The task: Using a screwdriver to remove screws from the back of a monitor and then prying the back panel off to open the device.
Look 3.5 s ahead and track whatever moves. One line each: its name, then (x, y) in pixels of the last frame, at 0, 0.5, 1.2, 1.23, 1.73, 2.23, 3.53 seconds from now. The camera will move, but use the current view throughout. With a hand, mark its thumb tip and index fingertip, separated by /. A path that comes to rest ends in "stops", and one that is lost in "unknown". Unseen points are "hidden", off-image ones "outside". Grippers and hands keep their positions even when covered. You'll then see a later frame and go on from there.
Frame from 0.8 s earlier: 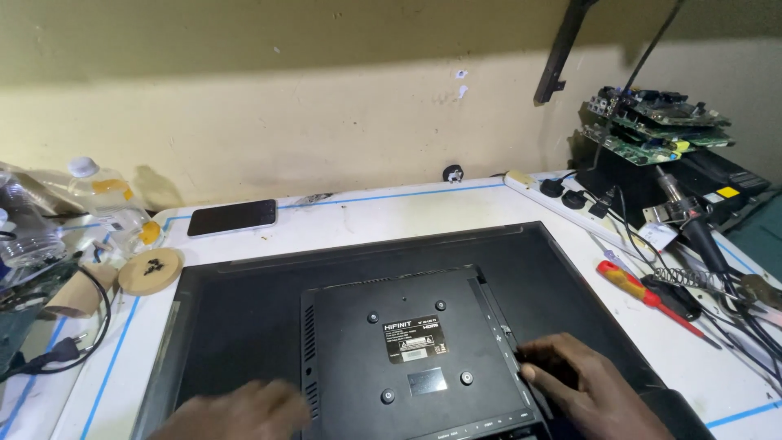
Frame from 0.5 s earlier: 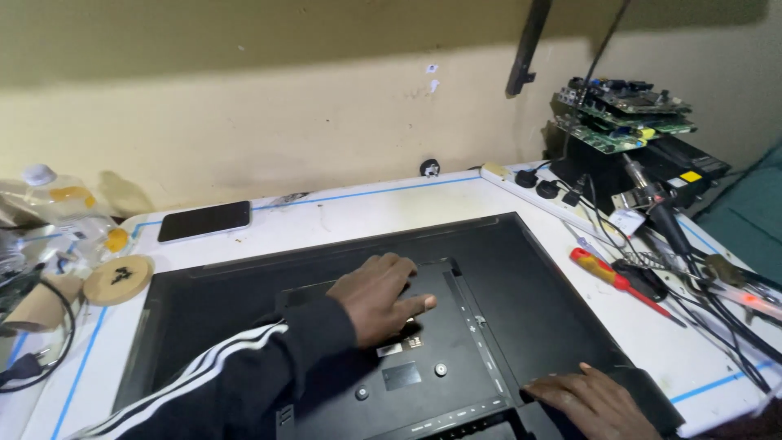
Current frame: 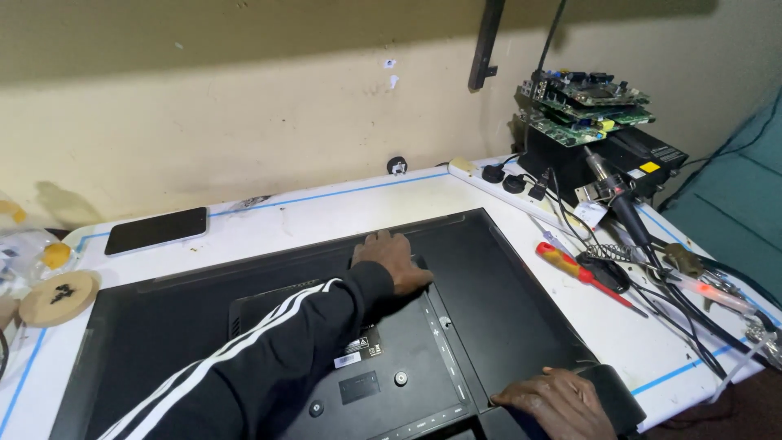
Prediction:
black flat-screen monitor: (330, 342) (330, 342) (330, 342) (330, 342) (330, 342) (330, 342) (361, 356)
black plastic monitor back panel: (348, 361) (353, 356) (354, 357) (354, 358) (353, 363) (355, 363) (396, 343)
left hand: (433, 274)/(402, 262) (437, 276)/(413, 271) (438, 271)/(413, 267) (438, 271)/(413, 268) (386, 270)/(367, 237) unknown
right hand: outside/(491, 394) outside/(487, 398) (450, 329)/(464, 322) (450, 328)/(463, 321) (457, 330)/(465, 318) (453, 332)/(450, 329) outside/(538, 389)

